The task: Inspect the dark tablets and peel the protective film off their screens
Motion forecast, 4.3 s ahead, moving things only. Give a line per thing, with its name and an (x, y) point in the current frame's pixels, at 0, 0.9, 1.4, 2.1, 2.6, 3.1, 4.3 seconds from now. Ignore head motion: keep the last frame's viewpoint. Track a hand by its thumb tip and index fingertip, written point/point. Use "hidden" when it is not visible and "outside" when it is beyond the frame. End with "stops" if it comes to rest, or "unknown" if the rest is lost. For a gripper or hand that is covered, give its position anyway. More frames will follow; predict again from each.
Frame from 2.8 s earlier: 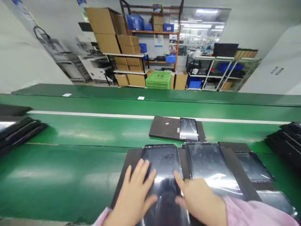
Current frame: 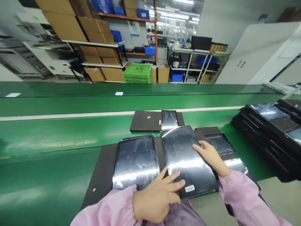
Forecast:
dark tablet: (136, 163) (138, 157) (140, 151) (157, 206) outside (161, 217) (166, 156)
dark tablet: (188, 162) (142, 162) (146, 168) (164, 201) outside (163, 216) (171, 151)
clear protective film: (188, 162) (143, 162) hidden hidden hidden hidden hidden
left hand: (165, 204)/(180, 208) (119, 175)/(120, 165) (115, 187)/(122, 173) outside/(136, 197) outside/(138, 218) outside/(137, 205) (150, 133)/(151, 130)
right hand: (192, 146)/(194, 144) (149, 152)/(152, 150) (163, 175)/(162, 159) (204, 223)/(183, 176) outside/(192, 195) outside/(190, 187) (164, 168)/(154, 143)

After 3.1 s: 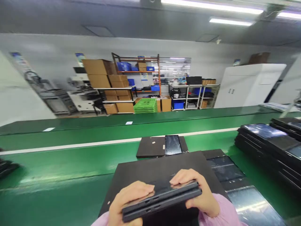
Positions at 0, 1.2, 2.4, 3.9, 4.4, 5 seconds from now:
dark tablet: (161, 196) (167, 170) (158, 170) (160, 168) (162, 173) (164, 188)
dark tablet: (163, 205) (171, 168) (162, 169) (165, 168) (167, 172) (169, 187)
left hand: (139, 223)/(146, 194) (154, 153)/(155, 151) (154, 149)/(155, 144) (160, 164)/(158, 143) (160, 155)/(160, 147) (161, 155)/(159, 143)
right hand: (189, 211)/(181, 185) (165, 178)/(157, 159) (157, 149)/(157, 145) (163, 162)/(161, 145) (164, 166)/(162, 148) (161, 158)/(160, 144)

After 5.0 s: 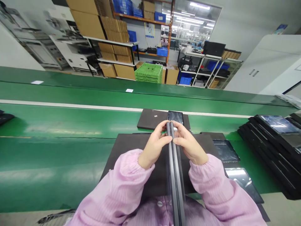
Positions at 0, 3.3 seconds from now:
dark tablet: (173, 173) (178, 143)
dark tablet: (178, 173) (186, 144)
right hand: (172, 139)/(170, 122) (184, 140)/(187, 122)

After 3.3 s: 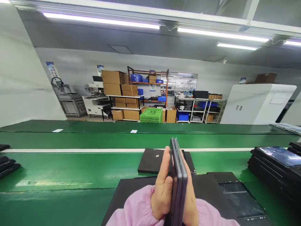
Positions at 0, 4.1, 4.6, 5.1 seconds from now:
dark tablet: (176, 182) (160, 202) (168, 201) (177, 199)
dark tablet: (182, 182) (185, 189) stops
clear protective film: hidden (158, 194) (162, 184) (166, 174)
right hand: (180, 178)/(180, 160) (181, 186)/(189, 193) unknown

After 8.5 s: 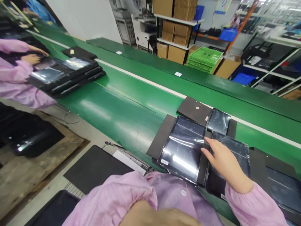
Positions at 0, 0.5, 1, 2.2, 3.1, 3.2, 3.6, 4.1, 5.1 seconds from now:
dark tablet: (229, 166) (229, 166) (229, 166) (229, 166) (229, 166) (229, 166) (224, 175) (220, 172) (220, 172)
clear protective film: (183, 148) (183, 148) (159, 124) (176, 166) (173, 140) stops
clear protective film: (229, 166) (229, 166) (229, 166) (229, 166) (229, 166) (229, 166) (231, 174) (223, 187) (247, 138)
right hand: (204, 148)/(204, 139) (216, 160)/(216, 151) (223, 159)/(221, 152) (214, 175)/(205, 166) (271, 185)/(263, 178) (262, 167)/(256, 161) (242, 146)/(240, 148) (273, 200)/(264, 194) (278, 156)/(266, 157)

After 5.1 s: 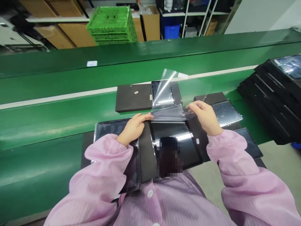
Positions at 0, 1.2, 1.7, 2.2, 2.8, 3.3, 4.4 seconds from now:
dark tablet: (118, 151) hidden hidden (136, 117) (120, 193) (122, 218) (135, 141)
dark tablet: (175, 143) (103, 141) (111, 132) (144, 135) (133, 191) (134, 214) (143, 138)
left hand: (142, 124)/(152, 118) (75, 177)/(76, 162) (89, 166)/(88, 152) (99, 170)/(112, 142) outside/(78, 213) outside (118, 112)/(118, 100)

